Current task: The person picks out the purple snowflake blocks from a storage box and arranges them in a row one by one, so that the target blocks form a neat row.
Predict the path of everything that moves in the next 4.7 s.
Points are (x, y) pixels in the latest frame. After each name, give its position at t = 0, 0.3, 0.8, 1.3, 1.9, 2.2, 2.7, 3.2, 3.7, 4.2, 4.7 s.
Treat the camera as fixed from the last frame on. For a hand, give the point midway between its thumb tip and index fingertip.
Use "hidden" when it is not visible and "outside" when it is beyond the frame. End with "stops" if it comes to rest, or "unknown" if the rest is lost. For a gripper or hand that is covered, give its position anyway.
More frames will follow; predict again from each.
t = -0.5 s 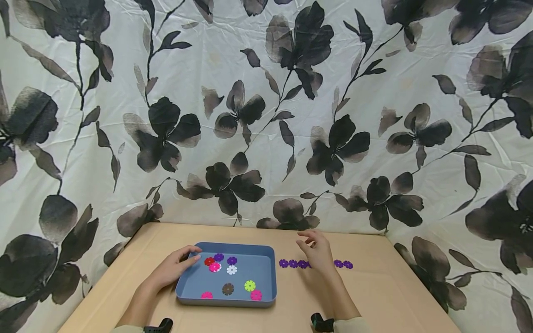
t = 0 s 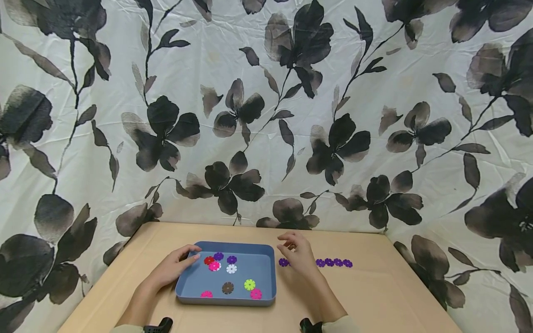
purple snowflake block: (232, 260) (232, 260) (232, 260) (232, 260) (232, 260) (231, 259) (233, 261) (232, 263) (234, 263) (250, 252) (268, 245)
right hand: (276, 244) (263, 248) (248, 254) (237, 257) (228, 260) (227, 261) (227, 265) (227, 266) (229, 263) (247, 253) (266, 247)

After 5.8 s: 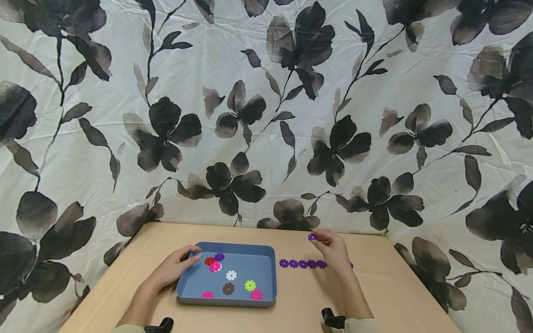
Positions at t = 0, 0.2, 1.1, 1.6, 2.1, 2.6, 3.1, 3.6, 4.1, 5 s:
purple snowflake block: (312, 237) (318, 239) (341, 253) (350, 257) (355, 263) (357, 268) (359, 270) (359, 272) stops
right hand: (312, 238) (318, 239) (343, 254) (351, 259) (356, 265) (359, 270) (361, 271) (362, 272) (353, 261) (297, 250)

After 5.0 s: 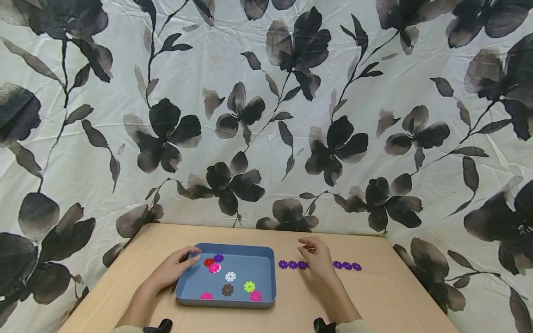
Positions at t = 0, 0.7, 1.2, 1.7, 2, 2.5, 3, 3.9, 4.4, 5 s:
purple snowflake block: (218, 258) (218, 258) (218, 258) (218, 258) (218, 258) (218, 259) (224, 262) (235, 261) (256, 248) (276, 243)
right hand: (297, 246) (276, 250) (253, 254) (234, 260) (225, 264) (215, 264) (220, 267) (230, 264) (252, 249) (274, 244)

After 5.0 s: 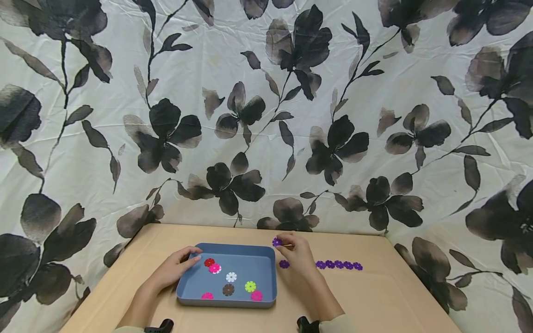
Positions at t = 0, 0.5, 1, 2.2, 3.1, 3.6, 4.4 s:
purple snowflake block: (277, 242) (294, 241) (328, 241) (363, 256) (367, 263) (367, 264) hidden
right hand: (275, 244) (294, 242) (328, 242) (366, 258) (370, 265) (370, 265) unknown

